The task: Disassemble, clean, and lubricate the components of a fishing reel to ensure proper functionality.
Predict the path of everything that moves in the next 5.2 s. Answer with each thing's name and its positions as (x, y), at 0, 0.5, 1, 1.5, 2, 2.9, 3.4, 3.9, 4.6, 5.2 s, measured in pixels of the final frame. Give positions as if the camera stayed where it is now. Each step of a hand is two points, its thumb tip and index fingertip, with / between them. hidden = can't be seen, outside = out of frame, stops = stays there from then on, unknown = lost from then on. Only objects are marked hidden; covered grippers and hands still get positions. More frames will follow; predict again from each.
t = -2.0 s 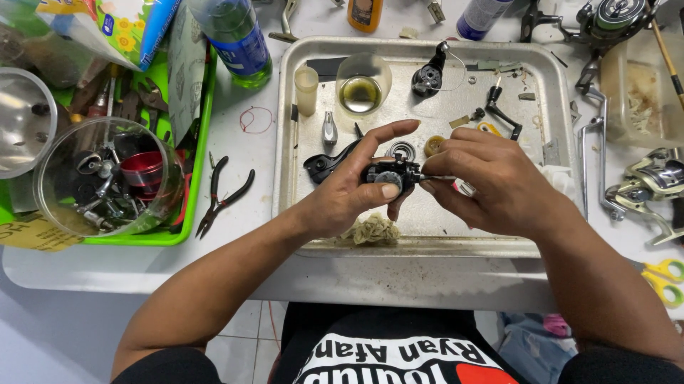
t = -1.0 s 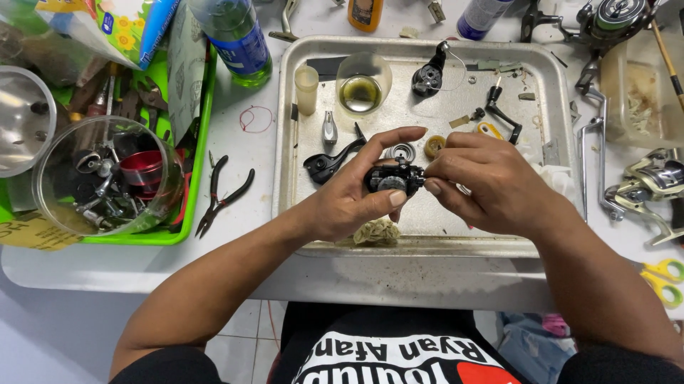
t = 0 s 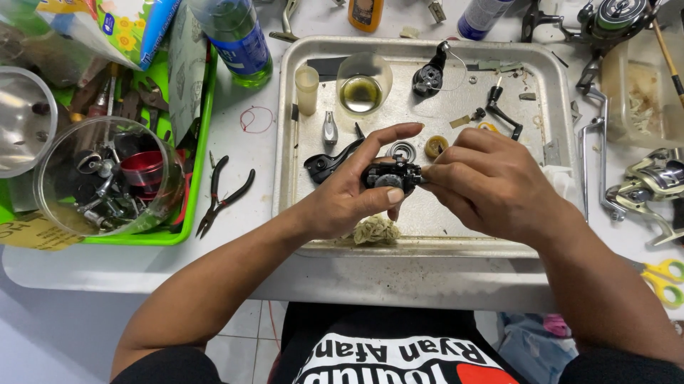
black fishing reel body with shaft: (391, 177) (393, 179) (390, 177) (391, 178) (391, 179) (378, 158) (340, 109) (314, 92) (309, 97) (322, 102)
black reel side cover with foot: (321, 166) (321, 166) (321, 166) (321, 166) (321, 166) (321, 166) (321, 166) (321, 166) (313, 174) (354, 154)
crumpled stained rag: (375, 230) (375, 230) (375, 230) (375, 230) (375, 230) (375, 230) (357, 219) (409, 201) (359, 218) (359, 218)
left hand: (401, 193)/(417, 129) (403, 195)/(419, 129) (402, 192)/(415, 126) (402, 192)/(415, 123) (403, 194)/(415, 122) (389, 173)/(397, 107) (351, 122)/(347, 73) (298, 79)/(310, 53) (286, 63)/(314, 55) (297, 70)/(331, 61)
right hand: (423, 181)/(427, 175) (426, 184)/(444, 193) (422, 183)/(434, 177) (426, 175)/(436, 187) (422, 180)/(431, 178) (442, 158)/(432, 143) (365, 231)/(386, 224) (400, 196)/(408, 193) (360, 157)/(363, 158) (400, 148)/(398, 130)

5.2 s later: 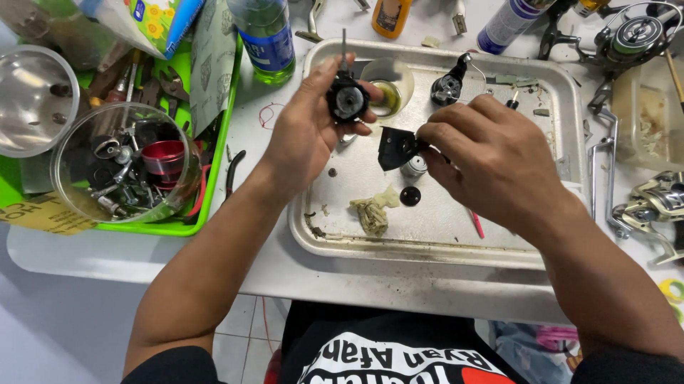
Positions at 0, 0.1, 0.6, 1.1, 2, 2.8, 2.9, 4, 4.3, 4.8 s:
black fishing reel body with shaft: (347, 99) (369, 119) (392, 138) (395, 140) (401, 141) (409, 146) (410, 147) (406, 146) (402, 141) (414, 160)
black reel side cover with foot: (399, 147) (409, 140) (414, 146) (417, 148) (427, 147) (444, 147) (447, 149) (453, 155) (454, 149) (440, 184)
left hand: (329, 64)/(357, 60) (351, 88)/(381, 81) (383, 132)/(405, 108) (391, 166)/(406, 108) (411, 163)/(415, 110) (417, 172)/(421, 109) (416, 176)/(422, 115) (415, 167)/(427, 121) (412, 166)/(417, 116) (422, 183)/(425, 139)
right hand: (420, 150)/(420, 132) (427, 136)/(430, 128) (425, 137)/(423, 131) (429, 138)/(431, 136) (424, 148)/(431, 140) (428, 157)/(439, 124) (426, 164)/(437, 127) (447, 158)/(456, 119) (447, 168)/(457, 140) (445, 158)/(454, 149)

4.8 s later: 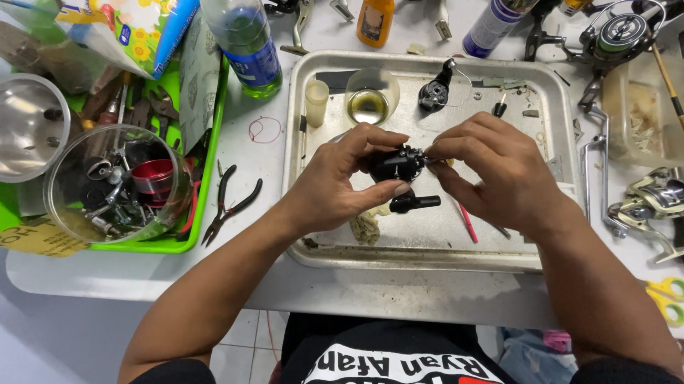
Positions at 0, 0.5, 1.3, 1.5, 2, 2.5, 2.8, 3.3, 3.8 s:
left hand: (404, 188)/(406, 144) (404, 185)/(391, 124) (401, 186)/(389, 148) (393, 168)/(396, 149) (394, 169)/(396, 149) (399, 179)/(391, 135) (400, 180)/(386, 131) stops
right hand: (428, 163)/(435, 153) (425, 165)/(435, 158) (433, 167)/(437, 167) (436, 164)/(441, 165) (436, 169)/(445, 162) (431, 164)/(440, 157) (434, 166)/(441, 159) (432, 165)/(441, 163) (436, 162)/(444, 171)

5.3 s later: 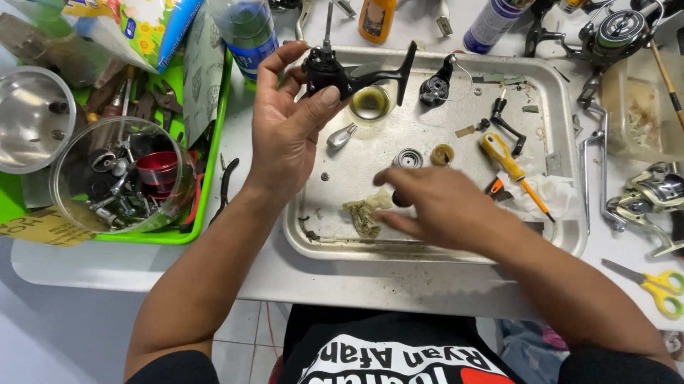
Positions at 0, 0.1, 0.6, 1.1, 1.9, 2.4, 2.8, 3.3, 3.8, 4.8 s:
black fishing reel body with shaft: (326, 75) (334, 81) (344, 99) (353, 106) (375, 134) (405, 161) (407, 166) (398, 161) (368, 146) (367, 147)
black reel side cover with foot: (361, 81) (367, 84) (374, 88) (387, 100) (403, 131) (432, 152) (437, 155) (431, 163) (404, 141) (398, 134)
crumpled stained rag: (364, 214) (363, 217) (351, 217) (350, 226) (356, 228) stops
yellow and white screwdriver: (507, 162) (507, 162) (507, 162) (507, 162) (507, 162) (507, 162) (507, 162) (502, 162) (498, 161) (566, 159)
left hand: (334, 95)/(301, 49) (346, 102)/(313, 54) (363, 117)/(342, 62) (366, 123)/(364, 77) (390, 153)/(384, 105) (420, 187)/(417, 132) (422, 188)/(421, 134) (422, 183)/(416, 127) (383, 162)/(377, 130) (387, 162)/(375, 129)
right hand: (372, 219)/(374, 187) (359, 242)/(359, 206) (360, 217)/(367, 218) (356, 234)/(348, 219) (396, 191)/(400, 186) (410, 176)/(431, 176) (414, 180)/(431, 181) (439, 175)/(456, 168) (479, 168)/(516, 161) (587, 169)/(618, 122)

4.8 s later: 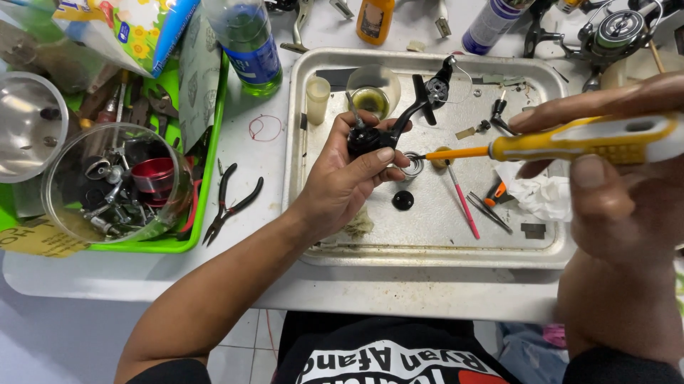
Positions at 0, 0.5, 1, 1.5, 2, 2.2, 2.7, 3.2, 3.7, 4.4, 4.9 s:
black fishing reel body with shaft: (367, 141) (364, 139) (364, 137) (361, 135) (359, 134) (357, 131) (354, 129) (353, 128) (352, 127) (355, 126) (362, 127)
black reel side cover with foot: (398, 127) (397, 125) (395, 122) (389, 119) (387, 117) (385, 115) (381, 113) (380, 114) (379, 111) (383, 111) (389, 106)
yellow and white screwdriver: (566, 144) (517, 146) (499, 164) (485, 163) (483, 159) (480, 159) (471, 160) (473, 157) (471, 144) (484, 146) (542, 134)
left hand: (387, 155)/(374, 123) (385, 154)/(372, 121) (383, 152)/(371, 121) (383, 148)/(367, 119) (382, 146)/(365, 118) (379, 144)/(362, 117) (376, 140)/(359, 115) (373, 141)/(358, 116) (371, 138)/(356, 113) (372, 134)/(359, 114) (376, 153)/(364, 109)
right hand: (588, 153)/(618, 105) (529, 154)/(570, 119) (497, 177)/(528, 145) (474, 187)/(517, 137) (496, 190)/(556, 160) (492, 175)/(536, 130) (471, 180)/(555, 178) (490, 187)/(548, 166) (487, 156)/(533, 107) (500, 171)/(546, 168) (613, 136)/(607, 107)

